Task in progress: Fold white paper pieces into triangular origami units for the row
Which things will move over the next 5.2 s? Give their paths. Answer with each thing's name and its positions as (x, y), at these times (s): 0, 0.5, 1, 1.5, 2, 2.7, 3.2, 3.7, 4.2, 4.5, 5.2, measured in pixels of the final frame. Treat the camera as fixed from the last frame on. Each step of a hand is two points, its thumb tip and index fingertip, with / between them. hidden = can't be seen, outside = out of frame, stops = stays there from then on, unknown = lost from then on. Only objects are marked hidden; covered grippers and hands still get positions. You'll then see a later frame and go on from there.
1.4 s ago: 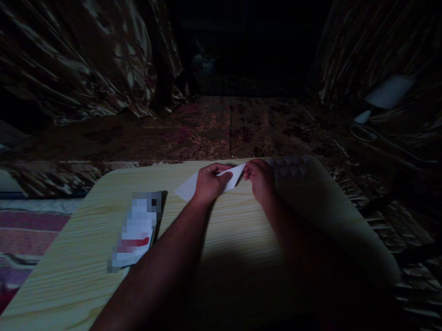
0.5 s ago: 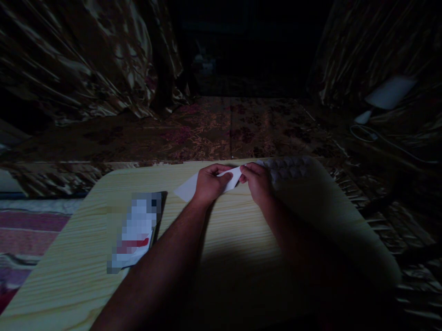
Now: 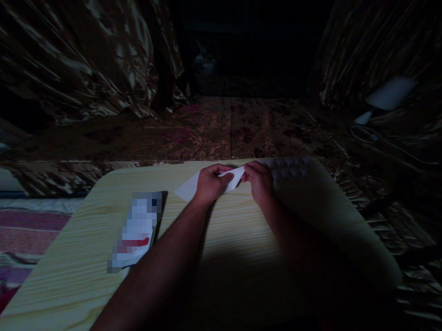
white folded paper piece: (235, 177) (234, 177) (233, 177) (231, 177) (230, 177) (229, 175) (226, 173) (226, 172) (226, 175) (223, 179) (222, 185)
left hand: (235, 174)/(232, 171) (234, 174)/(231, 169) (233, 174)/(230, 169) (233, 173)/(229, 170) (231, 172)/(228, 169) (229, 171)/(226, 168) (226, 169)/(222, 166) (225, 168)/(219, 164) (231, 173)/(228, 168) (231, 174)/(228, 171) (216, 165)/(212, 166)
right hand: (245, 165)/(243, 170) (237, 168)/(243, 176) (239, 167)/(242, 175) (236, 169)/(238, 177) (233, 172)/(237, 180) (231, 173)/(235, 180) (230, 177)/(232, 182) (229, 180)/(231, 184) (233, 172)/(234, 176) (231, 176)/(231, 179) (230, 179)/(232, 182)

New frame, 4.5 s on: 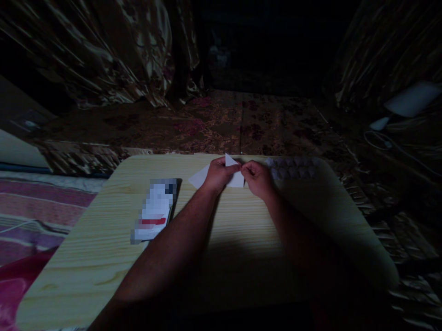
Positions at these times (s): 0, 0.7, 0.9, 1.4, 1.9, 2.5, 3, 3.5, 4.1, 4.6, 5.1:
white folded paper piece: (235, 172) (234, 177) (235, 173) (240, 178) (233, 171) (243, 171) (242, 176) (240, 174) (242, 171) (242, 178) (244, 175)
left hand: (243, 167)/(240, 164) (230, 158)/(225, 159) (224, 153)/(222, 157) (245, 167)/(239, 168) (234, 158)/(229, 162) (244, 167)/(242, 161) (242, 168)/(243, 162) (240, 165)/(239, 163) (237, 163)/(238, 159) (245, 167)/(242, 161) (244, 165)/(238, 161)
right hand: (242, 169)/(242, 172) (241, 172)/(242, 175) (243, 171)/(244, 174) (243, 169)/(244, 172) (246, 172)/(246, 174) (247, 165)/(249, 166) (247, 167)/(246, 165) (249, 165)/(250, 163) (247, 164)/(247, 167) (245, 166)/(246, 169) (245, 165)/(246, 164)

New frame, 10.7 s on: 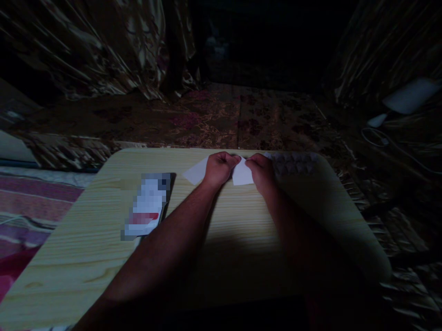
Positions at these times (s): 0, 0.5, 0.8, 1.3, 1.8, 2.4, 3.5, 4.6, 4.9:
white folded paper piece: (242, 172) (243, 171) (244, 170) (244, 166) (239, 167) (238, 150) (233, 150) (239, 158) (240, 160)
left hand: (243, 157)/(233, 165) (244, 158)/(235, 165) (242, 156)/(234, 167) (240, 156)/(236, 161) (239, 160)/(235, 162) (243, 159)/(238, 158) (241, 161)/(236, 170) (244, 167)/(243, 168) (237, 157)/(234, 156)
right hand: (246, 161)/(247, 164) (248, 160)/(249, 163) (248, 159)/(249, 162) (249, 157)/(250, 160) (245, 158)/(246, 160) (251, 154)/(255, 155) (243, 162)/(244, 161) (245, 158)/(248, 160) (241, 161)/(242, 162)

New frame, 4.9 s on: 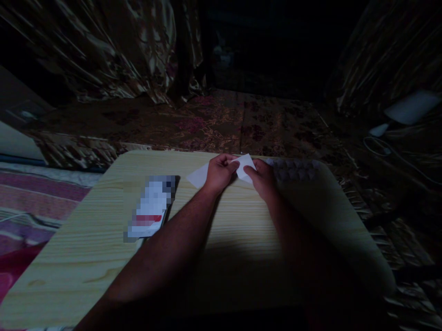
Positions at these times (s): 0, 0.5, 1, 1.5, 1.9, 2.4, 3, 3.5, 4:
white folded paper piece: (244, 165) (244, 171) (240, 172) (241, 171) (239, 169) (239, 164) (243, 177) (241, 179) (243, 168)
left hand: (241, 163)/(238, 162) (237, 163)/(237, 161) (236, 164)/(235, 161) (235, 161)/(234, 160) (234, 158)/(229, 155) (243, 163)/(239, 166) (244, 170)/(241, 175) (245, 171)/(241, 175) (240, 161)/(244, 159)
right hand: (245, 166)/(246, 167) (247, 168)/(241, 163) (241, 170)/(242, 165) (245, 167)/(239, 159) (243, 168)/(237, 162) (242, 168)/(239, 159) (246, 166)/(244, 164) (246, 172)/(247, 172) (251, 164)/(253, 166)

